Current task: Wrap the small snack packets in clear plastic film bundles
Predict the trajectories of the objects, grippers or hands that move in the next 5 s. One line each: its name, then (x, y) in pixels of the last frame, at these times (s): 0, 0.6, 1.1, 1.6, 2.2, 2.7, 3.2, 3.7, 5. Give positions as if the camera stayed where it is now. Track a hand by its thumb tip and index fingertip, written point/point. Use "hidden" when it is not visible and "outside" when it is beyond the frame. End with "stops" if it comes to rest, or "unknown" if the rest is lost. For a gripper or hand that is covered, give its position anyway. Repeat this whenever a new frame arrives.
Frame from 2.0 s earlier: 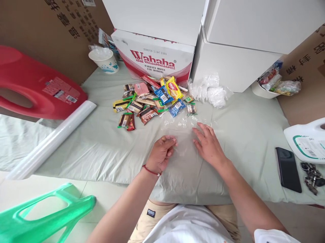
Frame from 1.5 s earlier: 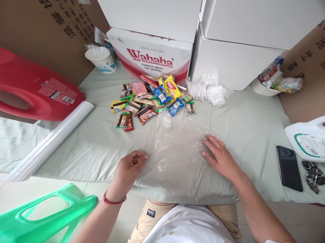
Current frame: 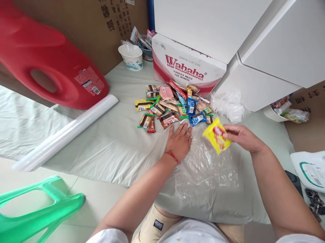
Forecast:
yellow Nabati wafer packet: (217, 136) (202, 152) (202, 152) (202, 152) (202, 152) (202, 152) (202, 152) (202, 152) (209, 157)
long green-edged cracker packet with brown stripe: (169, 105) (169, 105) (172, 102) (207, 121) (198, 149) (204, 151) (204, 151) (204, 151) (204, 154)
left hand: (192, 136)/(192, 128) (191, 136)/(192, 128) (191, 136)/(192, 128) (190, 136)/(190, 126) (188, 135)/(189, 127) (185, 131)/(185, 125) (182, 131)/(177, 120) (186, 141)/(184, 138) (201, 171)/(204, 166)
right hand: (221, 134)/(216, 133) (187, 114)/(185, 111) (173, 110)/(174, 99) (207, 129)/(206, 116) (200, 158)/(197, 142) (208, 137)/(205, 126) (210, 131)/(209, 130) (222, 147)/(220, 149) (225, 177)/(221, 176)

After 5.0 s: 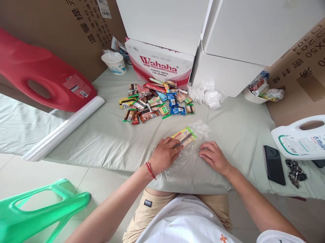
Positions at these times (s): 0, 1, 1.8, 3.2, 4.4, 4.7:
clear plastic film sheet: (185, 143) (177, 141) (179, 136) (182, 136) (173, 137) (174, 136)
yellow Nabati wafer packet: (182, 136) (176, 138) (186, 137) (186, 138) (175, 137) (177, 136)
long green-edged cracker packet with brown stripe: (184, 138) (179, 141) (187, 136) (187, 136) (176, 136) (177, 135)
left hand: (179, 151)/(184, 147) (171, 150)/(165, 140) (183, 136)/(185, 129) (183, 137)/(185, 129) (161, 137)/(156, 136) (169, 134)/(162, 131)
right hand: (202, 154)/(199, 155) (186, 128)/(184, 130) (188, 127)/(189, 129) (187, 127)/(188, 131) (174, 146)/(169, 135) (174, 146)/(170, 135)

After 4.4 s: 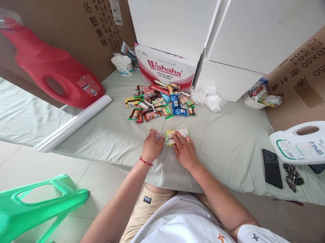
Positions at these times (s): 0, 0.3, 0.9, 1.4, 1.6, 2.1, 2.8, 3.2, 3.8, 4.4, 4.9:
clear plastic film sheet: (174, 136) (176, 135) (184, 133) (183, 133) (184, 133) (187, 134) (184, 136) (183, 137) (186, 132) (192, 148) (235, 140)
yellow Nabati wafer packet: (177, 136) (179, 135) (181, 135) (184, 135) (184, 134) hidden hidden hidden (186, 132) (192, 148) (235, 140)
long green-edged cracker packet with brown stripe: (177, 136) (178, 135) (181, 134) (183, 134) (184, 134) hidden hidden hidden (186, 132) (191, 149) (234, 140)
left hand: (163, 136)/(158, 135) (171, 134)/(164, 131) (179, 137)/(182, 127) (181, 138)/(182, 126) (177, 131)/(179, 127) (184, 137)/(188, 127) (186, 143)/(183, 121) (183, 136)/(184, 129) (165, 130)/(172, 123) (191, 143)/(191, 146) (157, 149)/(158, 149)
right hand: (175, 145)/(171, 135) (175, 145)/(171, 134) (185, 145)/(187, 128) (191, 141)/(182, 131) (192, 143)/(185, 132) (190, 143)/(184, 134) (182, 135)/(179, 131) (184, 139)/(179, 132) (191, 140)/(184, 132) (196, 155)/(191, 156) (238, 140)/(242, 145)

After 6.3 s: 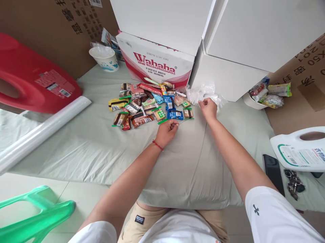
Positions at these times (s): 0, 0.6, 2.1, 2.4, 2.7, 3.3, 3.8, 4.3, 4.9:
small folded clear plastic piece: (202, 100) (186, 128) (183, 139) (180, 139) (178, 139) (174, 137) (176, 137) (184, 129) (184, 129)
white paper cup with blue print: (105, 59) (105, 59) (112, 54) (143, 71) (198, 91) (223, 66) (214, 63) (233, 96) (251, 126)
crumpled clear plastic wad: (102, 51) (102, 51) (104, 44) (144, 65) (194, 81) (227, 97) stops
left hand: (179, 126)/(179, 128) (184, 129)/(181, 131) (111, 63)/(109, 62) (139, 89)/(142, 87) (189, 91)/(187, 94) (209, 79)/(210, 75) (209, 54)/(209, 73) unknown
right hand: (201, 101)/(203, 103) (191, 127)/(192, 128) (187, 140)/(181, 133) (187, 141)/(180, 134) (185, 143)/(178, 135) (180, 141)/(175, 136) (183, 140)/(178, 132) (200, 132)/(197, 121) (263, 126)/(262, 129)

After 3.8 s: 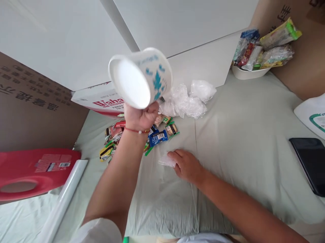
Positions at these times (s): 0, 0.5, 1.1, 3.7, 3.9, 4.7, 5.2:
small folded clear plastic piece: (167, 161) (170, 149) stops
white paper cup with blue print: (141, 79) (192, 102) (240, 123) hidden hidden hidden hidden
clear round plastic tub: hidden hidden hidden (36, 144) (62, 143) (134, 166) (250, 123)
bunch of pink, white and blue sachets: hidden hidden hidden (34, 142) (71, 138) (127, 120) (127, 120)
right hand: (175, 162)/(166, 155) (180, 154)/(172, 144) (257, 117)/(262, 117) (208, 152)/(209, 149) (208, 151)/(208, 149) (206, 173)/(204, 150) (258, 134)/(255, 128)

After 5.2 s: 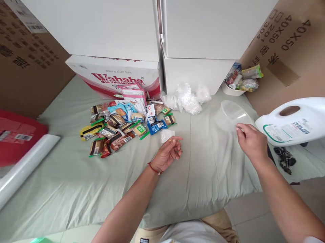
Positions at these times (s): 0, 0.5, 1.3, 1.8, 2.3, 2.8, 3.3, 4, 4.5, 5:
small folded clear plastic piece: (167, 136) (167, 136) (167, 136) (167, 136) (171, 137) (170, 131) (173, 132) (169, 138) (168, 143) (170, 140)
clear round plastic tub: (236, 117) (238, 99) (236, 91) (233, 95) stops
left hand: (176, 140)/(181, 140) (180, 143)/(183, 142) (181, 145)/(184, 142) (149, 135)/(150, 136) (167, 134)/(163, 137) (163, 133)/(159, 135) (161, 135)/(156, 136) (163, 135)/(155, 132) (167, 135)/(169, 141) (170, 137)/(170, 138)
right hand: (238, 129)/(235, 126) (240, 101)/(242, 104) (238, 97)/(238, 95) (195, 129)/(191, 128) (172, 135)/(172, 136) (179, 129)/(181, 130) (187, 122)/(180, 128) (173, 137)/(175, 138) (167, 140)/(169, 138) (211, 107)/(212, 103)

